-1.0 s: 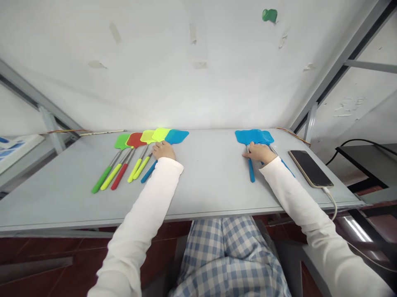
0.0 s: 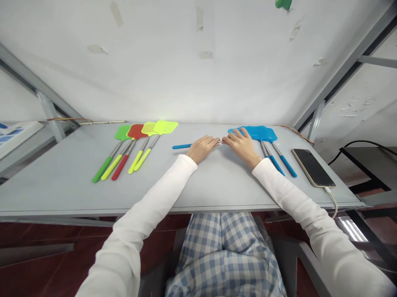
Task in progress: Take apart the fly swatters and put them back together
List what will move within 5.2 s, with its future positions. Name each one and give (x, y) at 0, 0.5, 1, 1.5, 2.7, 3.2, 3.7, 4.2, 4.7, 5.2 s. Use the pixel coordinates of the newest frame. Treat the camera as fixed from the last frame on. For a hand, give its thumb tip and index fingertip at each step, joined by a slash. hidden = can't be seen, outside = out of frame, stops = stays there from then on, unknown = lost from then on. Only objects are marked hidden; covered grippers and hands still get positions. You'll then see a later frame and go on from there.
blue telescopic fly swatter: (214, 143) (211, 135) (229, 141) (228, 136) (221, 142) (221, 138) (214, 129) (226, 140) (228, 140) (227, 146)
left hand: (218, 145)/(219, 142) (209, 139)/(209, 137) (212, 145)/(210, 145) (197, 137)/(193, 143) (213, 146)/(206, 146) (203, 141)/(196, 144) (186, 133)/(178, 135) (201, 144)/(192, 145) (208, 139)/(201, 143) (210, 141)/(204, 147)
right hand: (225, 143)/(224, 141) (232, 137)/(230, 134) (233, 137)/(237, 140) (249, 128)/(252, 136) (232, 134)/(237, 140) (240, 131)/(245, 138) (260, 119)/(256, 122) (259, 122)/(259, 135) (253, 123)/(253, 135) (237, 130)/(240, 143)

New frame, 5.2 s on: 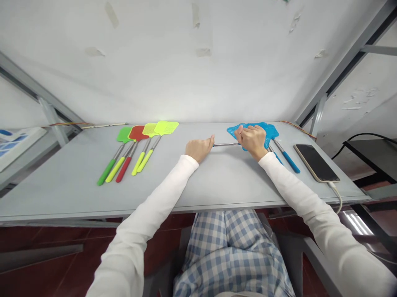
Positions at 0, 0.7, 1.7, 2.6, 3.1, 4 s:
blue telescopic fly swatter: (228, 144) (220, 142) (235, 136) (222, 130) (232, 136) (200, 135)
left hand: (211, 140)/(206, 146) (219, 144)/(215, 143) (207, 136)/(201, 143) (166, 129)/(166, 138) (189, 128)/(187, 137) (157, 126)/(161, 137)
right hand: (239, 128)/(242, 141) (226, 143)/(224, 141) (236, 131)/(243, 139) (263, 118)/(267, 128) (241, 126)/(246, 136) (281, 109)/(267, 123)

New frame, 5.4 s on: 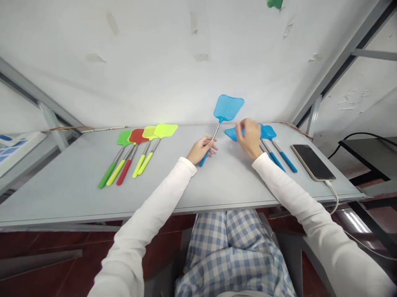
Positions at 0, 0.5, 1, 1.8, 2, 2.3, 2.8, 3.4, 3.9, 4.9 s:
blue telescopic fly swatter: (216, 131) (235, 149) (245, 147) stops
neon yellow telescopic fly swatter: (155, 146) (155, 146) (153, 147) (216, 143) (216, 142) (214, 131) (239, 142) (222, 132) (216, 135) (206, 141)
left hand: (216, 142)/(216, 143) (194, 141)/(193, 139) (157, 145)/(156, 141) (215, 147)/(216, 140) (215, 144)/(214, 142) (200, 136)/(198, 136) (220, 149)/(218, 146) (182, 136)/(179, 140) (169, 131)/(169, 140) (145, 132)/(152, 142)
right hand: (237, 123)/(238, 127) (230, 144)/(234, 147) (243, 141)/(244, 139) (225, 144)/(219, 143) (225, 143)/(222, 142) (238, 131)/(236, 130) (223, 139)/(228, 140) (242, 125)/(247, 130) (248, 124)/(250, 132) (254, 121)/(255, 133)

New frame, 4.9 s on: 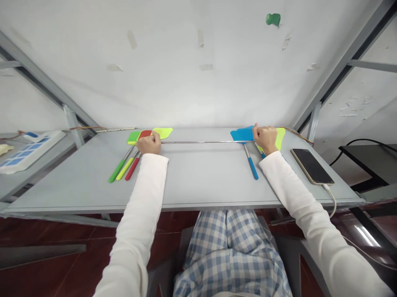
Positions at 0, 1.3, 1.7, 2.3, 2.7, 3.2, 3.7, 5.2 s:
neon yellow telescopic fly swatter: (208, 142) (222, 147) (219, 141) (218, 133) (234, 140) (230, 132) (232, 135) (209, 132)
left hand: (153, 133)/(158, 142) (214, 141)/(213, 151) (215, 143)/(212, 144) (198, 140)/(195, 142) (207, 143)/(203, 145) (171, 134)/(167, 143) (166, 133)/(166, 141) (137, 133)/(145, 138)
right hand: (254, 125)/(256, 136) (223, 137)/(227, 145) (227, 142)/(220, 140) (241, 130)/(236, 131) (229, 135)/(233, 140) (258, 124)/(261, 134) (260, 124)/(261, 134) (279, 123)/(272, 123)

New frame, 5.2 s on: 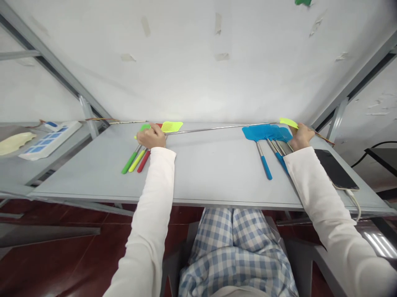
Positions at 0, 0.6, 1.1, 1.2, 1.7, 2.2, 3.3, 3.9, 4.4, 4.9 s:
neon yellow telescopic fly swatter: (220, 127) (221, 129) (223, 126) (224, 126) (227, 133) (234, 134) (241, 151) (253, 148) stops
neon yellow telescopic fly swatter: (162, 144) (162, 144) (162, 144) (162, 144) (162, 144) (162, 144) (162, 143) (205, 141) (227, 144) (229, 138)
left hand: (149, 126)/(155, 131) (149, 128)/(159, 134) (164, 126)/(173, 133) (169, 125)/(176, 132) (207, 130)/(207, 140) (226, 143)/(229, 141) (175, 140)/(168, 134) (203, 142)/(207, 140) (227, 147)/(227, 144) (221, 142)/(222, 141)

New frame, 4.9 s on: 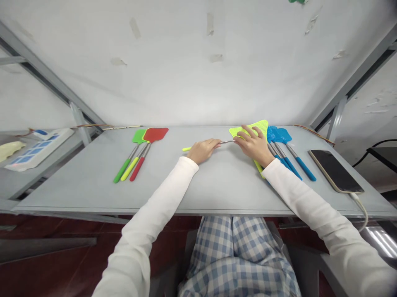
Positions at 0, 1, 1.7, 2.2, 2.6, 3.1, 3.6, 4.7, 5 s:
neon yellow telescopic fly swatter: (226, 142) (253, 149) (246, 148) (243, 144) (234, 134) (234, 132) (220, 141) (236, 148) (238, 147)
left hand: (218, 146)/(219, 144) (229, 153)/(228, 152) (226, 152)/(224, 155) (219, 148)/(217, 151) (184, 137)/(181, 144) (170, 133)/(168, 143) (148, 132)/(153, 142) (211, 139)/(210, 150) (217, 140)/(215, 152)
right hand: (238, 141)/(234, 143) (231, 144)/(235, 151) (232, 146)/(239, 150) (242, 138)/(249, 144) (263, 125)/(269, 135) (278, 120)/(279, 129) (309, 114)/(295, 128) (271, 123)/(258, 128) (267, 120)/(257, 128)

